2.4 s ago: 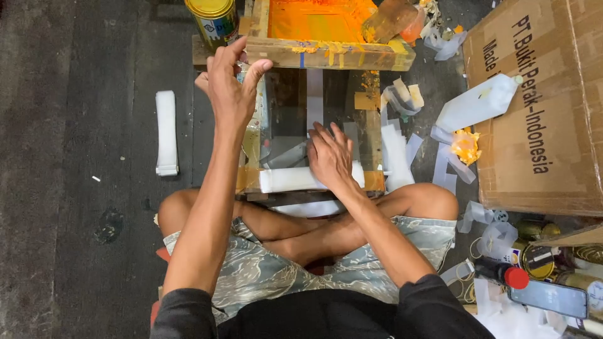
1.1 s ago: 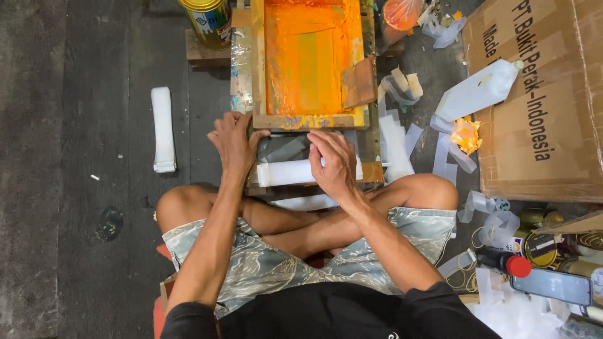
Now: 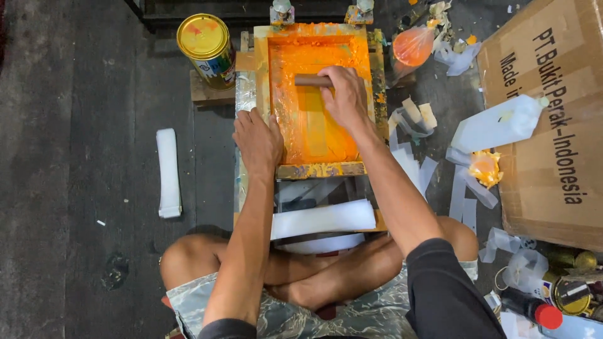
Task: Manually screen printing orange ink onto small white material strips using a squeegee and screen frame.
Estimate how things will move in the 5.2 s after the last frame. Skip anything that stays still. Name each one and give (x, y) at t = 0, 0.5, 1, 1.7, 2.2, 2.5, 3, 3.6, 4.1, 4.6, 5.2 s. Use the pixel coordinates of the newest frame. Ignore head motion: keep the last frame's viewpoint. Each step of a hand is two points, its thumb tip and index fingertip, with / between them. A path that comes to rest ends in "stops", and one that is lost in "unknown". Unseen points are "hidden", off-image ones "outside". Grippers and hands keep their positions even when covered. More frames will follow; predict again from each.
brown wooden squeegee: (318, 81) (322, 157) (324, 165) (320, 133) (327, 165) (333, 126) (319, 94) (323, 162) (325, 96) (320, 138) (323, 163)
left hand: (272, 116)/(258, 112) (270, 116)/(257, 112) (273, 123)/(257, 120) (271, 122)/(259, 121) (271, 122)/(258, 120) (271, 124)/(256, 106) (269, 102)/(263, 82) (273, 122)/(266, 102) (274, 123)/(255, 112) stops
right hand: (325, 87)/(318, 77) (326, 159)/(318, 149) (326, 167)/(318, 159) (322, 136)/(318, 126) (325, 164)/(324, 154) (330, 131)/(333, 117) (324, 102)/(317, 91) (327, 165)/(323, 153) (327, 102)/(324, 89) (330, 139)/(319, 130) (329, 164)/(323, 153)

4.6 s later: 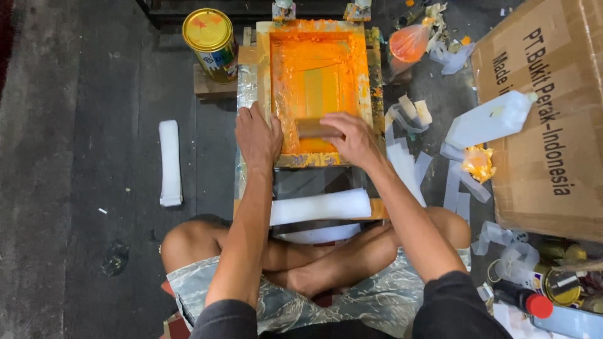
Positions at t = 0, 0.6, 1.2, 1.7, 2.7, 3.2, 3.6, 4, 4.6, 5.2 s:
brown wooden squeegee: (319, 127) (322, 150) (316, 91) (325, 149) (316, 99) (323, 149) (327, 127) (316, 79) (324, 148) (324, 108)
right hand: (329, 131)/(319, 121) (328, 155)/(323, 144) (321, 100)/(315, 88) (329, 153)/(326, 142) (319, 106)/(316, 94) (328, 152)/(323, 144) (334, 131)/(331, 121) (322, 86)/(317, 73) (328, 153)/(324, 142) (329, 118)/(328, 105)

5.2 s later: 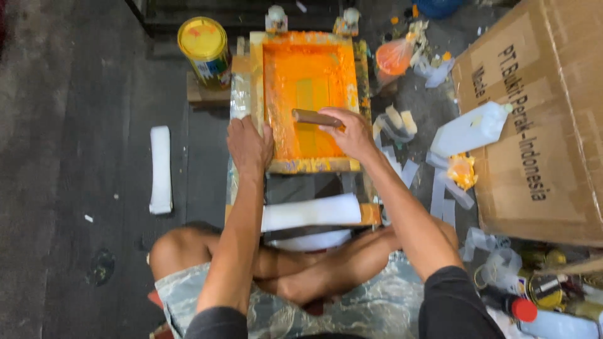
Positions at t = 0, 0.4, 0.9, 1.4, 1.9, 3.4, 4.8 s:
brown wooden squeegee: (316, 118) (307, 96) (313, 154) (317, 138) (306, 92) stops
right hand: (320, 127)/(319, 115) (314, 104)/(306, 92) (321, 158)/(316, 148) (320, 146)/(319, 134) (310, 99)/(306, 90) (312, 99)/(306, 90) (316, 95)/(307, 85)

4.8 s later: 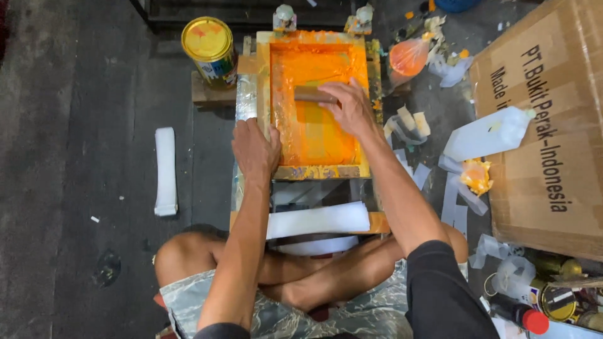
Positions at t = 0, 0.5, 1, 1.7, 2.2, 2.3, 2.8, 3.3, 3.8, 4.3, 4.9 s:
brown wooden squeegee: (317, 94) (324, 161) (325, 165) (319, 111) (323, 155) (324, 155) (324, 110) (316, 128) (322, 164) (320, 109) (321, 148)
right hand: (326, 98)/(317, 87) (333, 160)/(326, 150) (332, 166)/(328, 158) (325, 114)/(321, 105) (327, 156)/(326, 145) (327, 156)/(326, 146) (333, 114)/(328, 104) (322, 135)/(320, 125) (329, 165)/(325, 156) (325, 117)/(321, 103) (324, 152)/(322, 142)

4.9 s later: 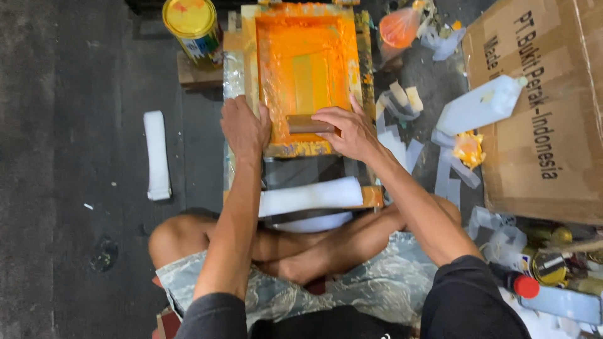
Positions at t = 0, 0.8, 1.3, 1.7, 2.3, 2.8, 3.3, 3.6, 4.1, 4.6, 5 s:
wooden screen frame with orange ink: (303, 78) (303, 78) (303, 78) (303, 78) (303, 78) (302, 90) (307, 92) (312, 63) (312, 60) (309, 71) (305, 78)
brown wooden squeegee: (312, 123) (354, 109) stops
translucent white strip: hidden hidden hidden hidden hidden hidden hidden (304, 109) (303, 113) (320, 145) (338, 126)
left hand: (262, 104)/(246, 101) (260, 103)/(245, 101) (260, 105)/(244, 90) (404, 151)/(400, 122) (397, 171)/(412, 152) (264, 152)/(227, 127) (263, 141)/(238, 113) (250, 85)/(229, 77) (250, 78)/(229, 70) (256, 110)/(238, 99) (269, 148)/(243, 124)
right hand: (316, 129)/(313, 119) (350, 120)/(360, 110) (377, 128)/(390, 116) (409, 149)/(402, 126) (417, 130)/(414, 114) (339, 147)/(344, 134) (331, 166)/(325, 163) (314, 171)/(308, 151) (311, 155)/(313, 146) (373, 153)/(368, 147) (405, 129)/(402, 114)

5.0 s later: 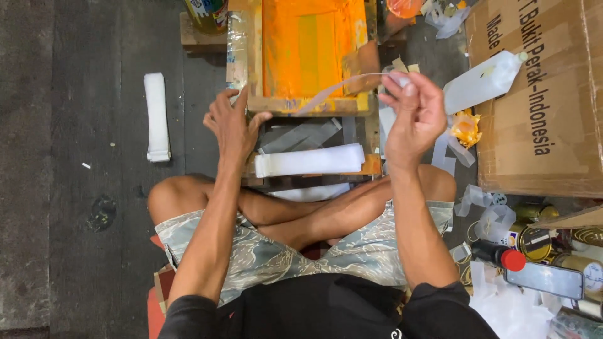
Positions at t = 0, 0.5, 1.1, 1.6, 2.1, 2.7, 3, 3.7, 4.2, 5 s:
translucent white strip: (347, 82) (211, 85) (158, 105) (164, 115) (156, 112) stops
translucent white strip: hidden hidden hidden hidden hidden hidden (303, 158) (306, 159) (308, 158) (344, 94)
left hand: (272, 114)/(248, 88) (174, 76)/(224, 90) (163, 128)/(166, 142) (156, 116)/(157, 116) (148, 108)/(145, 107) (295, 166)/(293, 146) (292, 168)/(294, 148) (294, 173)/(296, 151) (291, 150)/(300, 151) (281, 121)/(272, 110)
right hand: (411, 87)/(410, 72) (235, 113)/(228, 109) (168, 124)/(169, 117) (174, 122)/(181, 113) (169, 105)/(171, 100) (317, 144)/(313, 135) (314, 159)/(318, 146) (313, 170)/(317, 149) (312, 167)/(321, 134) (340, 101)/(346, 86)

